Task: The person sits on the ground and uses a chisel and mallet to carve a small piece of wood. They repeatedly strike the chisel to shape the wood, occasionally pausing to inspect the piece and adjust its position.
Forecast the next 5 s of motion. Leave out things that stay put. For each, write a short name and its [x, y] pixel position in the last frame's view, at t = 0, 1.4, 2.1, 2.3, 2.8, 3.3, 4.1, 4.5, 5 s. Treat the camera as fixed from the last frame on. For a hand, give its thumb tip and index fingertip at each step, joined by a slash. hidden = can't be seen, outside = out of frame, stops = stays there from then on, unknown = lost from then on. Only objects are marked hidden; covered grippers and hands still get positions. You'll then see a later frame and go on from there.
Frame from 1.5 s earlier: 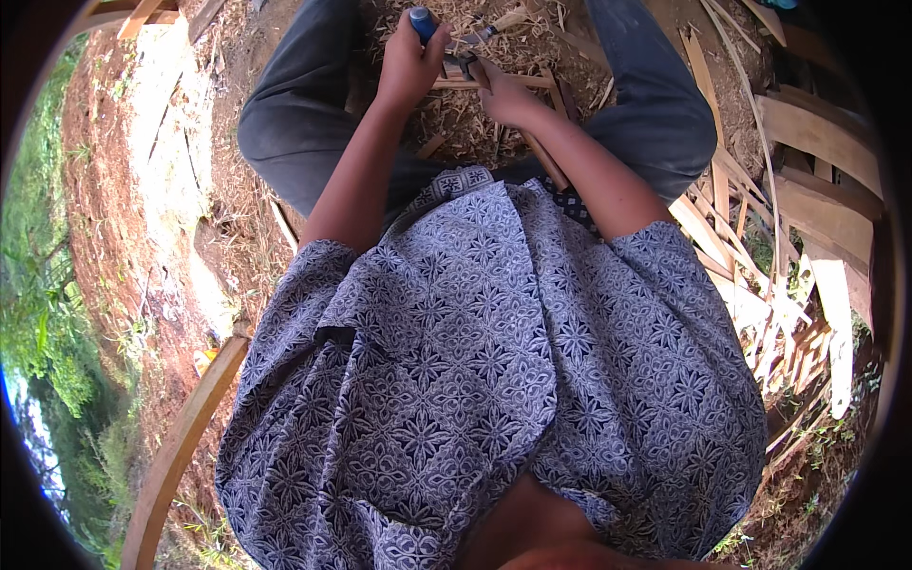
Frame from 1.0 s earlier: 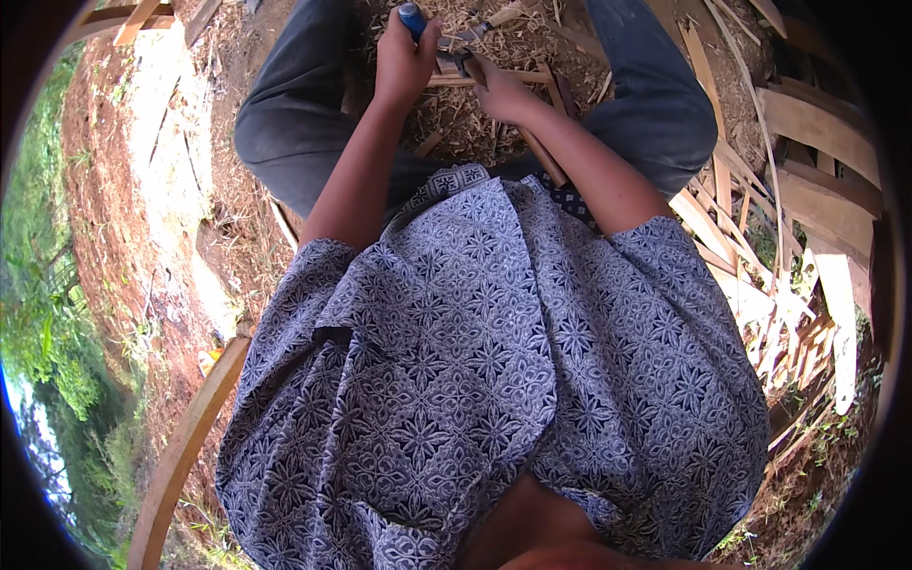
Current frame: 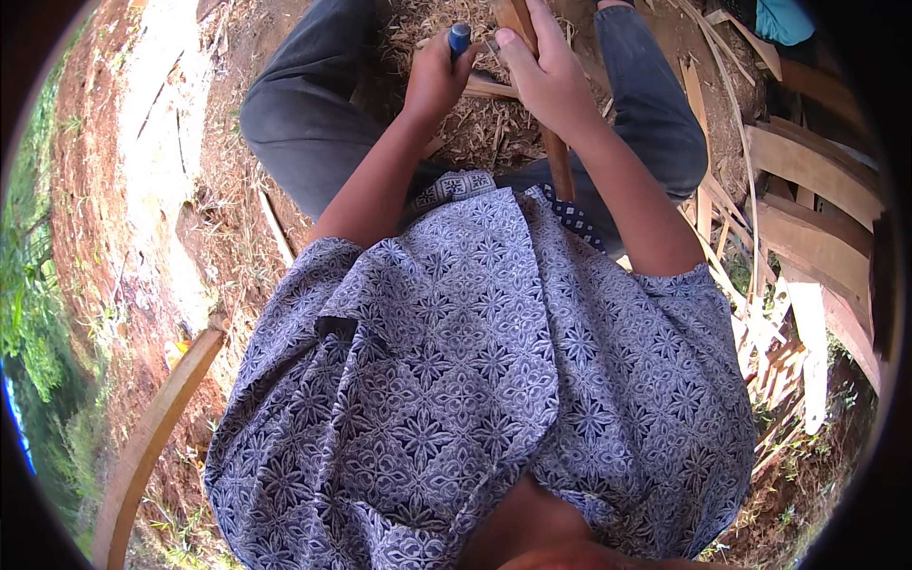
blue-handled chisel: [457, 47] [439, 49] [450, 52] [455, 49] [434, 55] [388, 64] [452, 51] [464, 48] [455, 50]
claw hammer with wooden handle: [539, 83] [526, 134] [610, 88] [549, 100] [555, 106] [532, 131] [529, 134] [538, 125] [579, 94]
left hand: [476, 51]/[463, 47] [453, 40]/[445, 37] [469, 51]/[454, 48] [481, 46]/[467, 43] [449, 47]/[440, 46] [378, 42]/[372, 45] [473, 45]/[454, 42] [488, 51]/[464, 48] [481, 50]/[456, 50]
right hand: [509, 39]/outside [497, 104]/[501, 75] outside [515, 56]/[521, 18] [531, 61]/[545, 21] [502, 103]/[508, 76] [496, 101]/[502, 70] [506, 87]/[514, 64] outside

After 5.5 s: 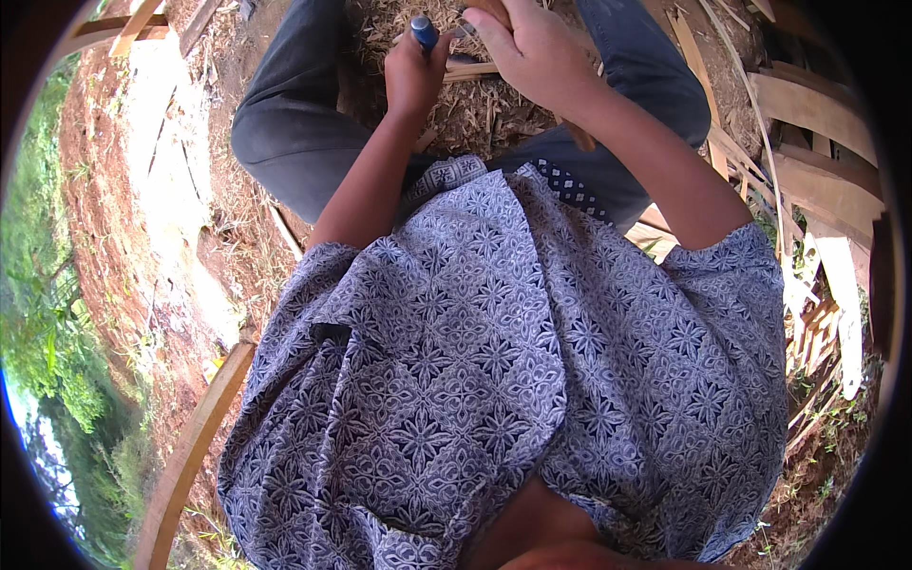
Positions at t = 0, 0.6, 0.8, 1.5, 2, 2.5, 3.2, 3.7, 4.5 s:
blue-handled chisel: [428, 40] [378, 61] [373, 66] [367, 68] [394, 32] [412, 41] stops
claw hammer with wooden handle: [527, 60] [525, 106] [520, 105] [515, 107] [509, 108] stops
small wooden workpiece: [465, 68] [459, 66] [456, 69] [448, 62] stops
left hand: [452, 37]/[430, 42] [366, 45]/[367, 47] [358, 49]/[353, 52] [348, 49]/[340, 52] [408, 26]/[392, 19] [419, 32]/[405, 28] [420, 32]/[408, 30] [420, 31]/[402, 27] [420, 35]/[405, 34]
right hand: [473, 27]/outside [490, 82]/[490, 54] [483, 85]/[484, 54] [479, 83]/[480, 53] stops

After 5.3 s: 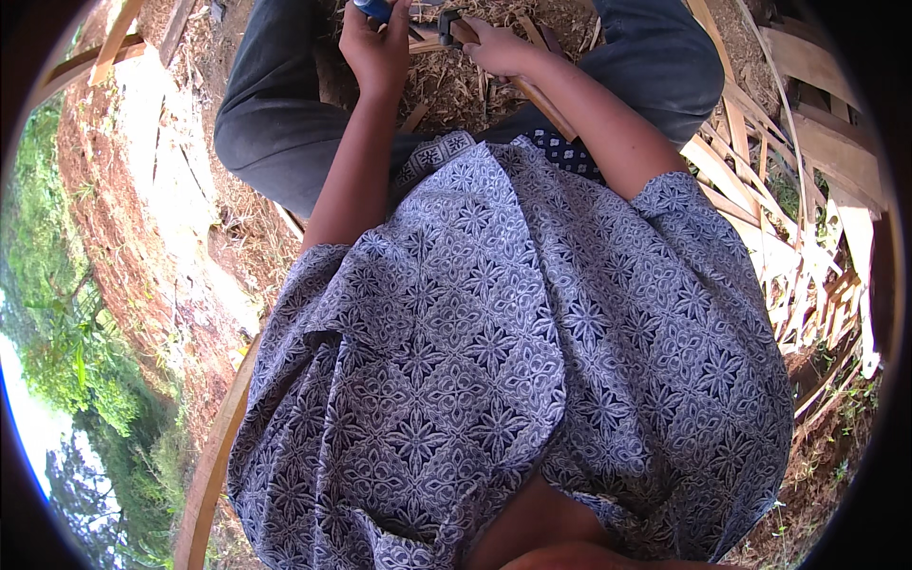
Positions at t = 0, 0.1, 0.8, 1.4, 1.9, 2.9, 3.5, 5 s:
blue-handled chisel: [393, 19] [392, 19] [408, 10] [412, 9] [373, 19] [336, 22] [326, 28] [368, 4]
claw hammer with wooden handle: [504, 73] [504, 73] [531, 18] outside [515, 55] [498, 65] [486, 67] [482, 68]
small wooden workpiece: [426, 41] [426, 41] [426, 41] [426, 41] [429, 33] [407, 34] [402, 32] [406, 38]
left hand: [401, 5]/[387, 9] [399, 4]/[386, 9] [435, 3]/[412, 9] [435, 3]/[413, 9] [384, 4]/[376, 6] [343, 3]/[332, 8] [314, 11]/[307, 18] outside
right hand: [463, 47]/[468, 14] [463, 47]/[468, 14] outside outside [467, 35]/[468, 7] [456, 42]/[458, 21] [439, 34]/outside [438, 45]/[440, 24]

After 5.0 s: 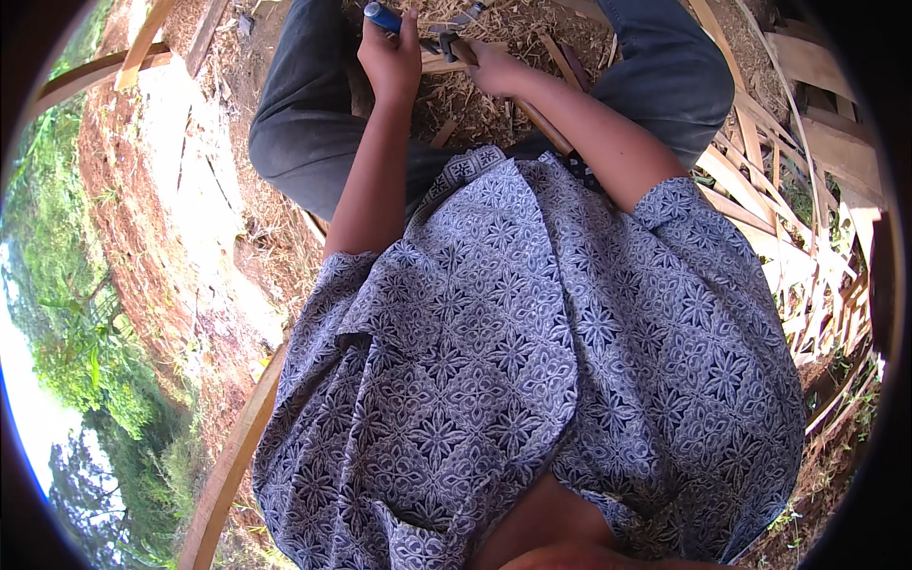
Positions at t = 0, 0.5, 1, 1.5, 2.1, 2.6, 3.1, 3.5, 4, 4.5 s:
blue-handled chisel: [400, 27] [404, 26] [417, 22] [425, 20] [377, 46] [379, 46] [450, 27] [400, 30] [400, 38] [407, 29]
claw hammer with wooden handle: [507, 90] [507, 88] [557, 23] [532, 43] [518, 95] [519, 109] [574, 102] [565, 110] [527, 99] [525, 102]
small wooden workpiece: [439, 63] [439, 63] [439, 63] [439, 63] [428, 69] [431, 70] [481, 67] [449, 60] stops
left hand: [408, 16]/[394, 21] [409, 15]/[388, 13] [436, 18]/[419, 22] [449, 14]/[428, 21] [384, 29]/[375, 39] [393, 31]/[380, 38] [464, 16]/[443, 20] [420, 17]/[399, 25] [418, 26]/[398, 34] [417, 14]/[401, 18]
right hand: [466, 68]/[467, 47] [467, 64]/[467, 41] outside [463, 12]/outside [467, 73]/[462, 48] [471, 101]/[465, 79] [534, 72]/[530, 43] [527, 81]/[523, 56] [490, 70]/[487, 47] [485, 69]/[484, 48]

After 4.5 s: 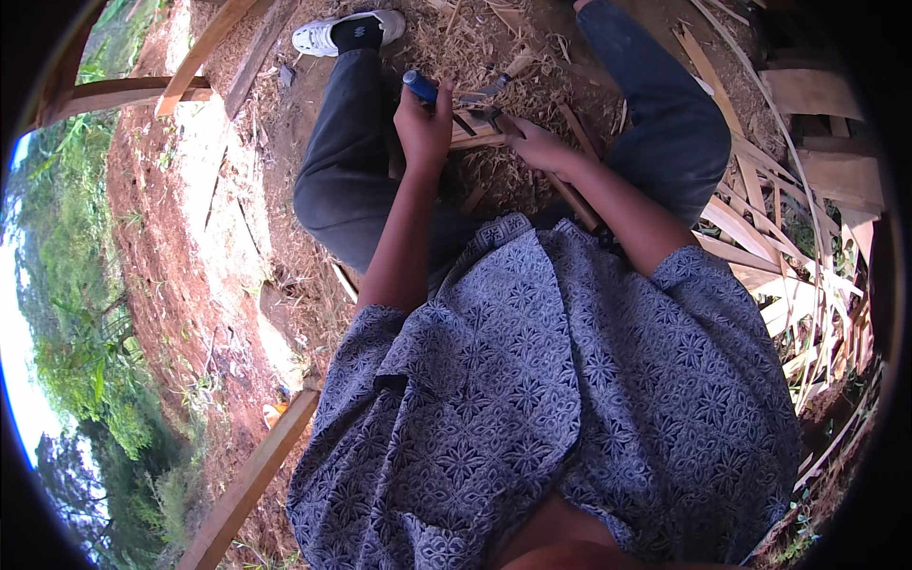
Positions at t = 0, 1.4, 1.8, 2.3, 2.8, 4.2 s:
blue-handled chisel: [437, 100] [448, 109] [461, 103] [454, 105] [422, 103] [456, 96]
claw hammer with wooden handle: [543, 168] [568, 174] [535, 116] [546, 122] [555, 163] [576, 173]
left hand: [447, 86]/[432, 89] [467, 99]/[450, 105] [483, 100]/[463, 103] [473, 99]/[455, 103] [427, 87]/[424, 90] [474, 87]/[457, 89]
right hand: [507, 138]/[505, 117] [536, 139]/[534, 118] [496, 101]/[491, 50] [498, 92]/[497, 48] [518, 137]/[521, 113] [539, 137]/[539, 108]

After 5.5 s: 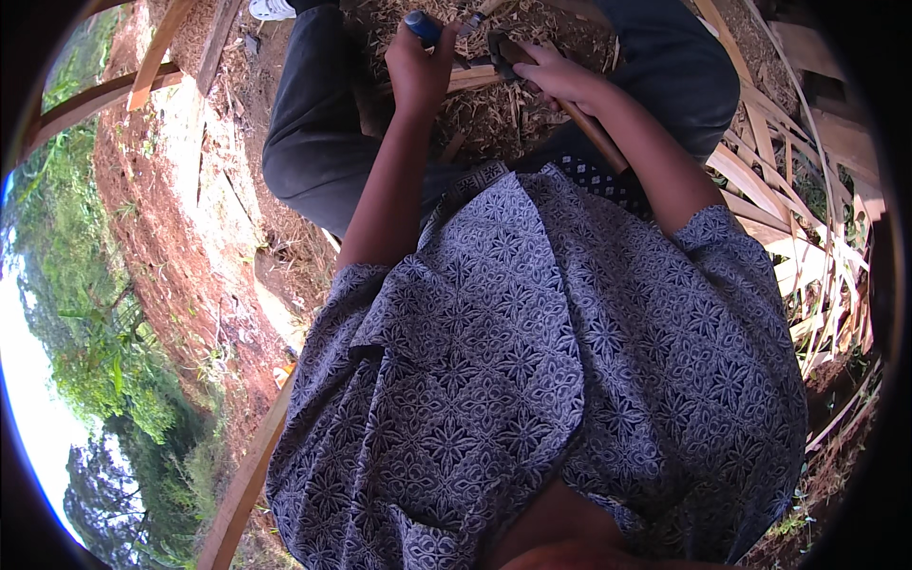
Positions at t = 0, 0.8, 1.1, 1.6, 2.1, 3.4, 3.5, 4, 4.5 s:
blue-handled chisel: [436, 38] [443, 36] [445, 36] [449, 37] [451, 37] [463, 34] [464, 37] [444, 32] [378, 47]
claw hammer with wooden handle: [559, 98] [560, 99] [562, 99] [563, 99] [563, 100] [567, 63] [580, 58] [572, 91] [550, 110]
left hand: [457, 28]/[439, 29] [463, 28]/[445, 30] [464, 29]/[449, 31] [469, 31]/[451, 31] [472, 30]/[453, 32] [490, 34]/[465, 30] [489, 34]/[464, 32] [463, 23]/[444, 27] [350, 39]/[351, 41]
right hand: [516, 68]/[513, 48] [517, 67]/[512, 49] [519, 68]/[514, 49] [517, 71]/[513, 54] [516, 70]/[513, 54] [506, 13]/outside outside [524, 45]/[524, 39] [509, 80]/[507, 70]

